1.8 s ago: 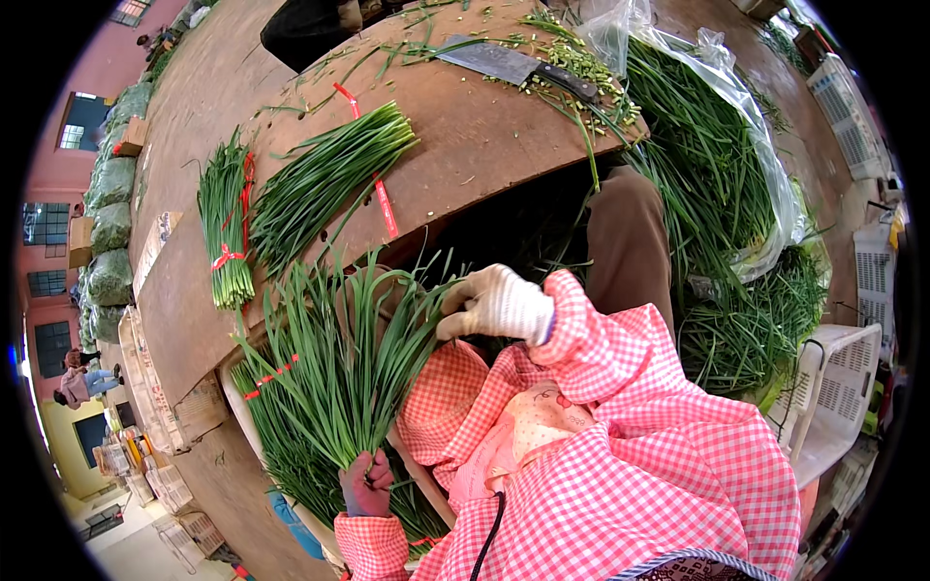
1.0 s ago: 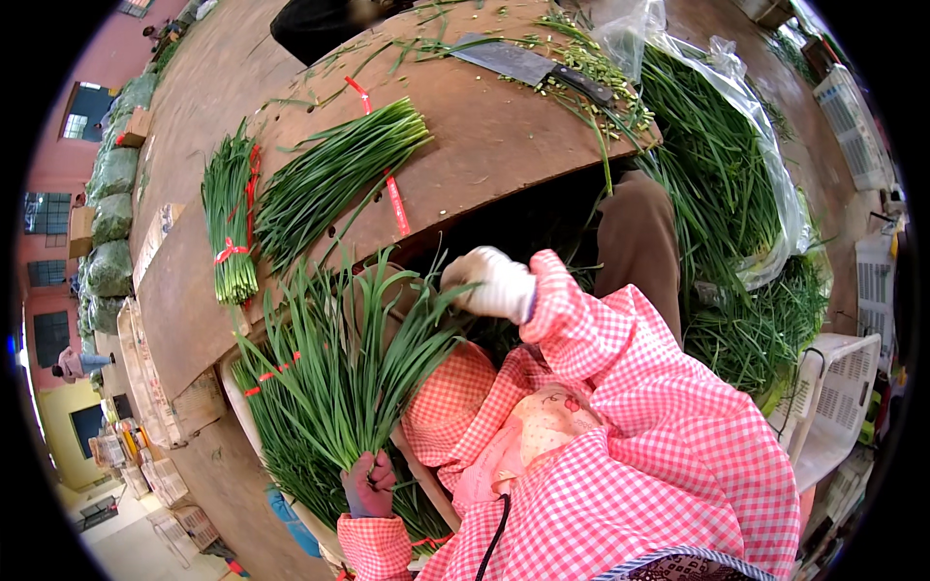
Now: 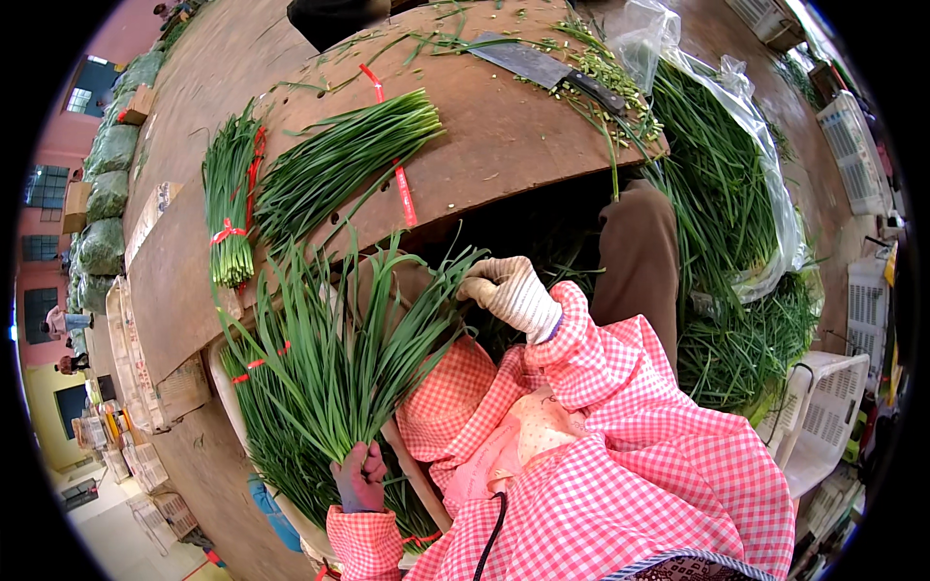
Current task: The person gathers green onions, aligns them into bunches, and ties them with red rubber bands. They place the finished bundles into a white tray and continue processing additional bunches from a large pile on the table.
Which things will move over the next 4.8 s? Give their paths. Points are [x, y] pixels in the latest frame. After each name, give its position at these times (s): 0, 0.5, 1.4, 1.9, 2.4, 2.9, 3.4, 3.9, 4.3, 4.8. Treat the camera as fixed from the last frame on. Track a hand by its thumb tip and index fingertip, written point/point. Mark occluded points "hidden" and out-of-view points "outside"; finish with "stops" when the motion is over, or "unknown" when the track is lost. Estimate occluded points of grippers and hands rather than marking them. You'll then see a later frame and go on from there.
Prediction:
loose handful of green onions: [353, 360] [349, 364] [347, 359] [340, 362] [331, 370] [372, 197] [497, 186] [490, 192] [483, 179] [488, 190]
left hand: [360, 445]/[362, 442] [360, 446]/[363, 443] [357, 443]/[360, 441] [356, 442]/[359, 442] [353, 445]/[356, 442] [426, 306]/[415, 292] [526, 302]/[471, 257] [486, 276]/[503, 266] [524, 270]/[524, 259] [479, 260]/[512, 255]
right hand: [467, 285]/[459, 290] [462, 306]/[457, 301] [482, 244]/[467, 219] [435, 278]/[425, 262] [500, 231]/[504, 227] [441, 317]/[431, 265] [499, 259]/[498, 251] [499, 262]/[503, 263] [503, 258]/[517, 230] [518, 245]/[535, 235]

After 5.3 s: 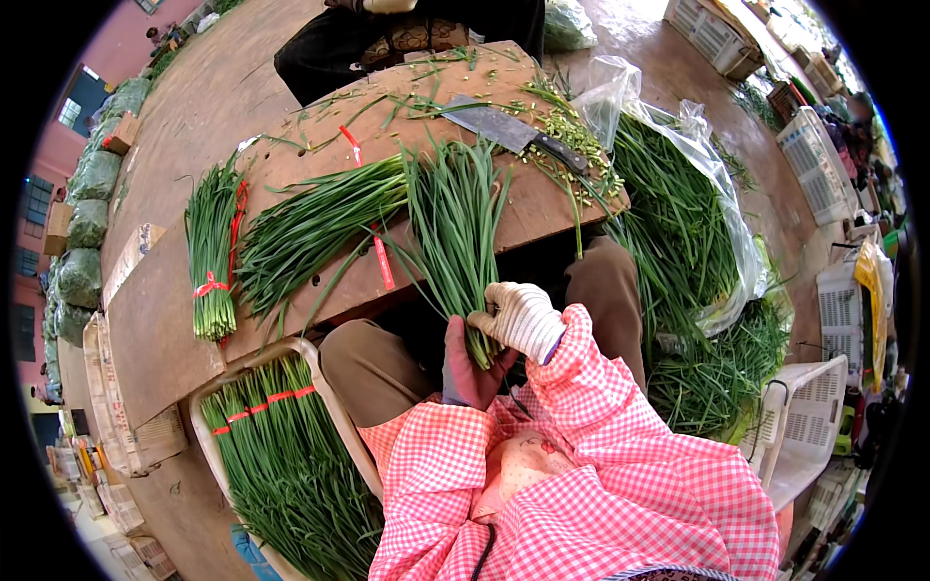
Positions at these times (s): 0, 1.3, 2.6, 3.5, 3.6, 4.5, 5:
left hand: [450, 322]/[487, 316] [490, 323]/[487, 323] [477, 317]/[490, 312] [472, 330]/[489, 313] [472, 331]/[491, 315] [458, 328]/[484, 313] [460, 324]/[486, 309]
right hand: [470, 318]/[494, 313] [470, 336]/[495, 322] [512, 311]/[524, 307] [489, 292]/[491, 290] [482, 291]/[487, 292] [499, 290]/[507, 291] [488, 303]/[494, 307]

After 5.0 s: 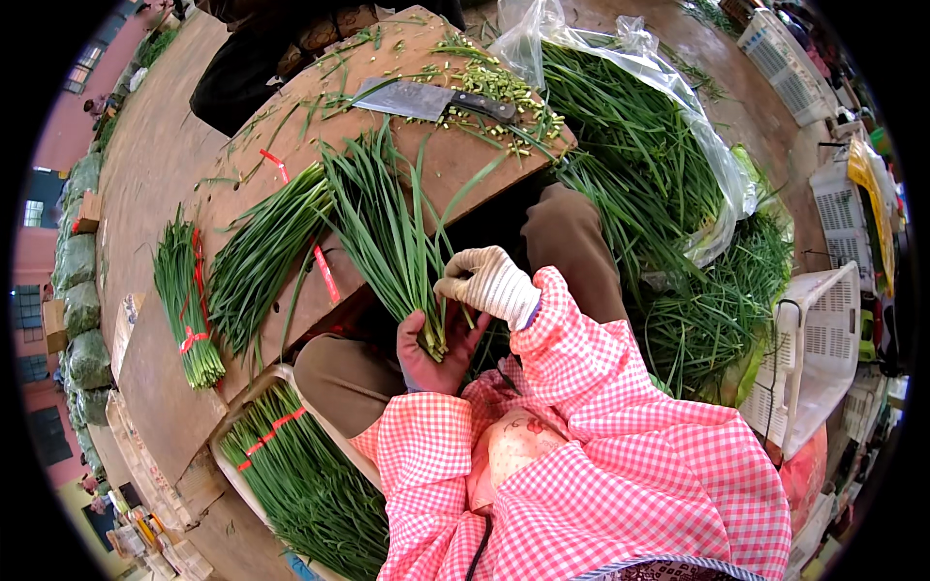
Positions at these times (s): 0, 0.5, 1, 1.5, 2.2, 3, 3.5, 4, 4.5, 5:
loose handful of green onions: [388, 240] [393, 239] [391, 230] [393, 229] [398, 230] [375, 257] [396, 260] [383, 325] [354, 347] [369, 426]
left hand: [416, 317]/[440, 294] [423, 315]/[443, 292] [425, 312]/[442, 295] [437, 311]/[450, 295] [470, 322]/[460, 310] [463, 306]/[458, 290] [445, 346]/[434, 327] [447, 382]/[432, 349] [407, 414]/[388, 383] [357, 483]/[330, 440]
right hand: [441, 288]/[449, 290] [442, 288]/[449, 287] [446, 283]/[447, 277] [445, 293]/[456, 281] [430, 325]/[434, 268] [448, 363]/[448, 330] [411, 303]/[399, 256] [455, 291]/[446, 268] [567, 185]/[556, 179] [493, 263]/[486, 259]

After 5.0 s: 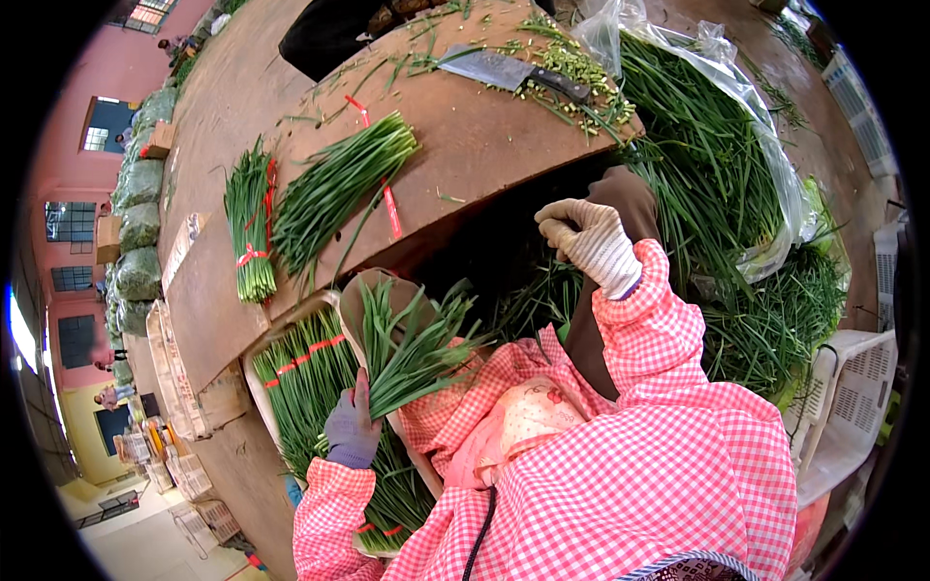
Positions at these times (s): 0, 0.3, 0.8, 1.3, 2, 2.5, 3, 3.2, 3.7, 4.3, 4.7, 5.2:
left hand: [374, 416]/[360, 368] [376, 420]/[360, 368] [372, 419]/[361, 367] [372, 423]/[360, 371] [377, 420]/[364, 370] [382, 421]/[366, 372] [385, 418]/[369, 370] stops
right hand: [546, 225]/[540, 221] [507, 292]/[510, 288] [455, 321]/[457, 315] [476, 302]/[474, 291] [475, 322]/[491, 319] [482, 335]/[478, 332] [447, 357]/[453, 350] [478, 284]/[477, 288] [501, 309]/[504, 297] [498, 291]/[500, 287] [510, 307]/[503, 287] [477, 314]/[492, 305]

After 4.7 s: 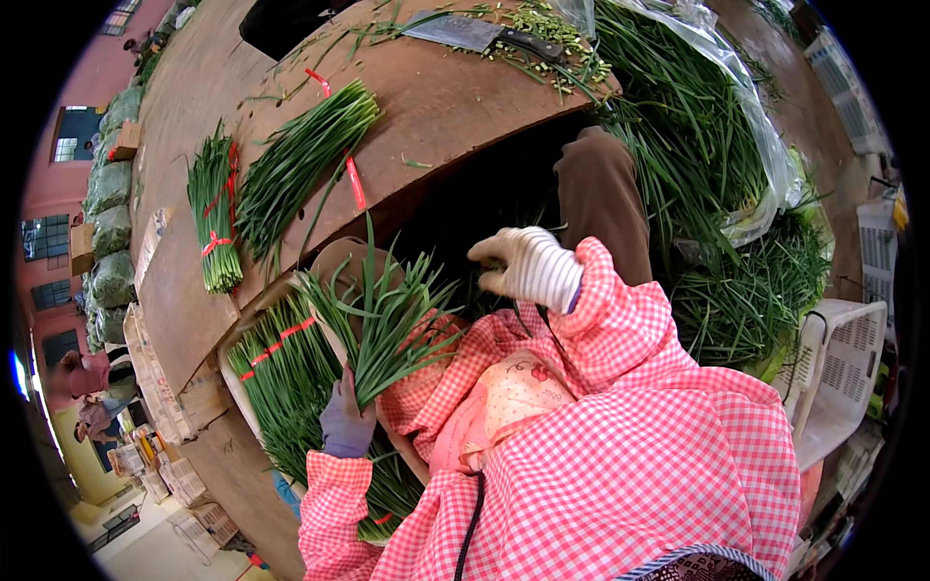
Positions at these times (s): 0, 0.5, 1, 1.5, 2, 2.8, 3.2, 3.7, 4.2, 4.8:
loose handful of green onions: [381, 337] [380, 340] [386, 333] [384, 336] [276, 285] [415, 190] [415, 188] [426, 184] [430, 181] [420, 167]
left hand: [368, 399]/[344, 362] [369, 401]/[346, 363] [370, 398]/[347, 362] [368, 402]/[341, 360] [331, 349]/[322, 336] [437, 223]/[467, 211] [442, 208]/[461, 187] [440, 203]/[469, 184] [430, 193]/[481, 181] [462, 197]/[487, 184]
right hand: [486, 276]/[477, 255] [450, 285]/[466, 274] [503, 244]/[513, 246] [487, 295]/[492, 290] [440, 350]/[427, 293] [460, 246]/[462, 262] [503, 260]/[506, 282] [505, 322]/[519, 315] [502, 282]/[505, 276] [478, 232]/[495, 231]

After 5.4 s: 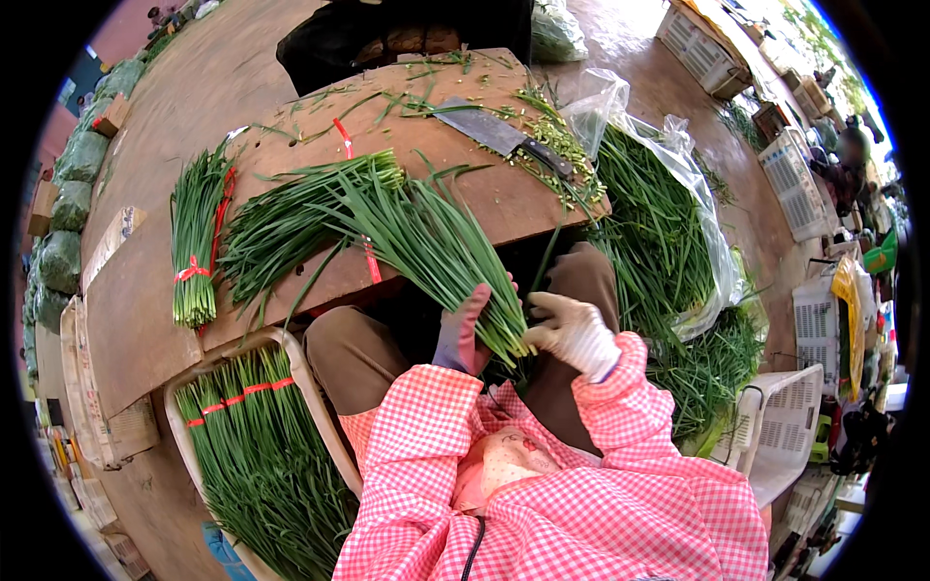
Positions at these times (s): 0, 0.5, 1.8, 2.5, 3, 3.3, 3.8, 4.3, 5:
loose handful of green onions: [443, 254] [442, 203] [321, 221] [303, 243] stops
green onion bundle tied with a red band: [196, 237] [196, 237] [196, 237] [196, 237] [196, 237] [196, 237] [196, 237] [207, 232] [113, 297]
red tie strip: hidden hidden hidden hidden hidden hidden [194, 260] [256, 214] hidden
left hand: [484, 284]/[498, 274] [482, 229]/[495, 206] [358, 244]/[334, 183] [374, 227]/[342, 176] [392, 233]/[348, 181] [281, 210]/[219, 184] [139, 277]/[136, 297] [218, 258]/[193, 262] [126, 324]/[112, 309]
right hand: [524, 337]/[532, 305] [502, 343]/[502, 308] [422, 194]/[431, 194] [437, 182]/[435, 176] [567, 231]/[576, 224] [559, 250]/[559, 245] [558, 255]/[559, 252] [554, 254]/[555, 251] [543, 250]/[545, 248]

